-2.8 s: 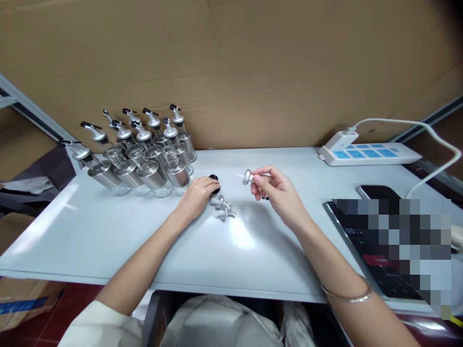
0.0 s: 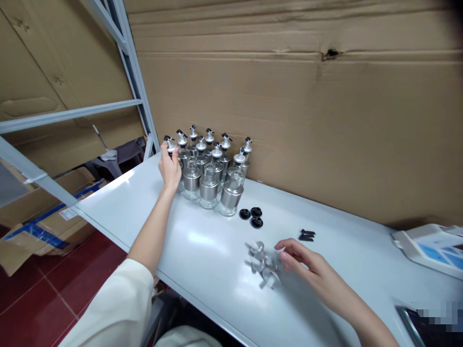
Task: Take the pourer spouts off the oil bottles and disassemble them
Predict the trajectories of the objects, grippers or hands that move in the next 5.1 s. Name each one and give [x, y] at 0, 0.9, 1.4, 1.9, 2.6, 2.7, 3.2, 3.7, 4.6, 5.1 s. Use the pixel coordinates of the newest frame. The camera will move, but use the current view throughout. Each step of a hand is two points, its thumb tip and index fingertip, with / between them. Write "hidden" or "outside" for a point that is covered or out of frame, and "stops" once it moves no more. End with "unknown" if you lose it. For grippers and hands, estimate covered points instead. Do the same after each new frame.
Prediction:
silver pourer spout body: [171, 146] [287, 256] [285, 258] [286, 262] [282, 274] [281, 276] [284, 281] [284, 280] [286, 283] [277, 283]
black ribbed stopper: hidden hidden [274, 276] [275, 282] [276, 290] [274, 292] [276, 299] [275, 297] [279, 299] [271, 297]
black spout lever: [169, 139] [297, 252] [296, 254] [298, 256] [292, 257] [292, 260] [290, 259] [289, 259] [292, 260] [329, 241]
small black spout cap: [166, 138] [291, 243] [289, 244] [291, 246] [284, 249] [284, 252] [285, 255] [284, 256] [288, 260] [281, 259]
left hand: [175, 147]/[170, 143] [294, 262]/[288, 274] [291, 258]/[284, 272] [298, 272]/[286, 281] [306, 313]/[278, 289] [298, 308]/[273, 288] [294, 312]/[278, 296] [295, 312]/[280, 299] [295, 313]/[280, 304] [294, 314]/[273, 294]
right hand: [280, 252]/[276, 256] [305, 246]/[296, 249] [287, 283]/[279, 239] [297, 278]/[278, 245] [295, 281]/[276, 247] [295, 283]/[277, 251] [301, 273]/[280, 256] [301, 268]/[278, 258] [304, 269]/[281, 271] [337, 235]/[306, 240]

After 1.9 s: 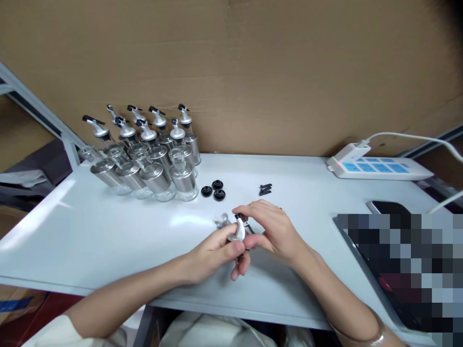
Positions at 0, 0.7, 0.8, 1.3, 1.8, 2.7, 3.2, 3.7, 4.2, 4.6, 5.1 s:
silver pourer spout body: [240, 231] [239, 244] [239, 245] [242, 249] [242, 249] [244, 252] [239, 253] [242, 253] stops
black ribbed stopper: [236, 252] [238, 259] [239, 261] [242, 265] [241, 264] [243, 266] [236, 268] [240, 268] stops
black spout lever: [246, 223] [241, 226] [243, 228] [241, 228] [240, 229] [241, 230] [272, 195] [274, 194] [270, 197] [271, 195] [266, 193]
small black spout cap: [238, 216] [234, 221] [235, 222] [237, 226] [236, 227] [239, 230] [236, 229] [238, 230] stops
left hand: [246, 242]/[244, 249] [260, 276]/[239, 258] [257, 270]/[236, 258] [255, 275]/[241, 264] [255, 275]/[244, 265] [254, 278]/[243, 273] [253, 279]/[237, 265] [258, 281]/[236, 264] [256, 281]/[233, 265] [258, 287]/[236, 265] [256, 283]/[236, 264]
right hand: [246, 248]/[231, 216] [245, 252]/[229, 220] [244, 255]/[231, 223] [247, 243]/[232, 229] [248, 236]/[233, 230] [250, 236]/[236, 242] [276, 187]/[256, 200] [270, 188]/[272, 184] [275, 193]/[272, 191] [277, 186]/[269, 190] [270, 186]/[264, 189]

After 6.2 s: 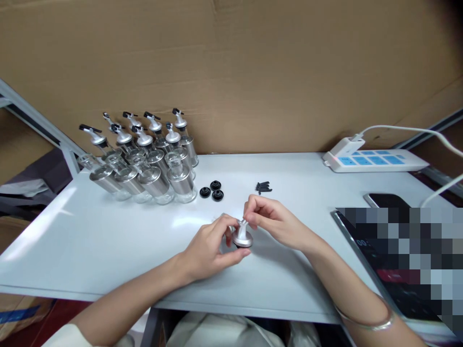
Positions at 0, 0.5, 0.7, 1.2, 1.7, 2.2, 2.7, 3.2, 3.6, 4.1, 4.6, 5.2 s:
black ribbed stopper: [242, 246] [242, 249] [241, 248] [239, 245] [240, 247] [240, 247] [239, 246] [239, 246] [239, 246] [231, 237] [235, 228] [231, 239]
small black spout cap: [245, 218] [255, 205] [258, 200] [266, 189] [267, 192] [264, 203] [264, 202] [265, 204] stops
left hand: [247, 250]/[240, 230] [246, 250]/[238, 239] [245, 248]/[235, 241] [244, 244]/[233, 236] [246, 247]/[234, 237] [246, 247]/[235, 237] [244, 246]/[236, 236] [244, 246]/[236, 236] [244, 246]/[236, 236] [236, 241]/[240, 229] [237, 231]/[236, 218] [229, 239]/[229, 235]
right hand: [243, 214]/[253, 223] [239, 210]/[259, 227] [241, 209]/[263, 224] [264, 191]/[271, 190] [267, 191]/[266, 195] [270, 202]/[265, 204] [270, 193]/[264, 197] [271, 205]/[262, 206] [269, 206]/[263, 207] [243, 229]/[246, 229] [241, 224]/[258, 240] [237, 239]/[246, 251]

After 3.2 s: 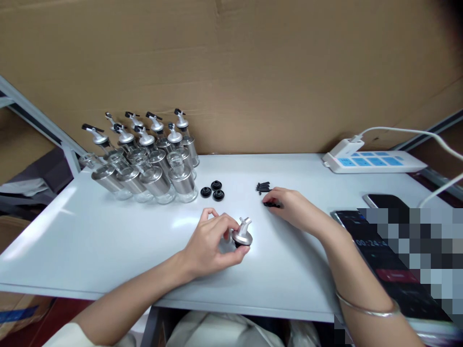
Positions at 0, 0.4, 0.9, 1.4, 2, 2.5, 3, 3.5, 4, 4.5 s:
silver pourer spout body: [242, 234] [242, 234] [241, 232] [244, 228] [239, 239] [228, 222] [231, 220] [237, 230] [261, 192] [269, 183]
black ribbed stopper: [240, 245] [240, 245] [232, 236] [236, 227] [232, 238] [221, 221] [224, 218] [227, 228] [214, 196] [211, 202]
left hand: [245, 245]/[237, 235] [245, 245]/[237, 235] [237, 240]/[241, 228] [238, 230]/[238, 218] [230, 238]/[231, 234] [221, 211]/[214, 226] [225, 208]/[220, 222] [229, 238]/[228, 225] [214, 201]/[218, 192] [207, 204]/[215, 200]
right hand: [272, 205]/[263, 206] [270, 206]/[264, 207] [244, 228]/[247, 228] [243, 223]/[259, 239] [239, 238]/[248, 250] [230, 228]/[231, 234] [236, 219]/[235, 226] [237, 222]/[242, 241] [262, 189]/[264, 207] [270, 181]/[271, 197]

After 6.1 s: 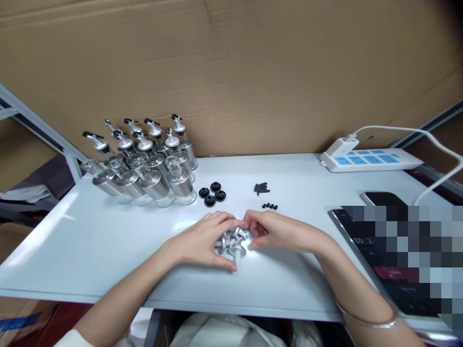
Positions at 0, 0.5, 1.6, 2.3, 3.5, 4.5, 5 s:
open steel-sleeved glass bottle: [182, 183] [182, 183] [175, 178] [177, 173] hidden hidden hidden
steel-sleeved bottle with pourer: [180, 161] [180, 161] [180, 161] [184, 136] [169, 185] stops
steel-sleeved bottle with pourer: [156, 163] [156, 163] [156, 163] [156, 163] [156, 163] [95, 107] [144, 178]
left hand: [236, 273]/[246, 226] [231, 259]/[240, 221] [178, 188]/[182, 188] [180, 185]/[187, 181] [120, 177]/[120, 171] [144, 183]/[148, 176] [116, 172]/[106, 164]
right hand: [252, 244]/[249, 234] [242, 221]/[244, 223] [186, 160]/[184, 150] [178, 122]/[187, 112] [148, 137]/[148, 123] [64, 55]/[54, 10] [126, 163]/[122, 144]

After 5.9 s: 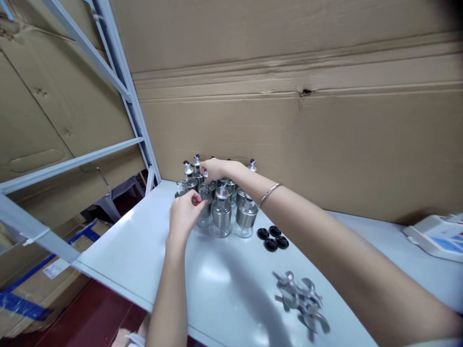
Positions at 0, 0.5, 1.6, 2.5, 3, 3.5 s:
steel-sleeved glass bottle: [182, 194] [182, 194] [166, 199] hidden hidden hidden
steel-sleeved bottle with pourer: [210, 189] [207, 157] [199, 207] stops
steel-sleeved bottle with pourer: [192, 183] [192, 183] [192, 183] [187, 195] [185, 202] [187, 200]
left hand: [205, 202]/[201, 204] [201, 203]/[202, 196] [178, 197]/[166, 186] unknown
right hand: [209, 185]/[202, 177] [214, 135]/[211, 115] [194, 192]/[196, 182] [172, 158]/[172, 152] [280, 181]/[269, 181] [263, 188]/[245, 187]

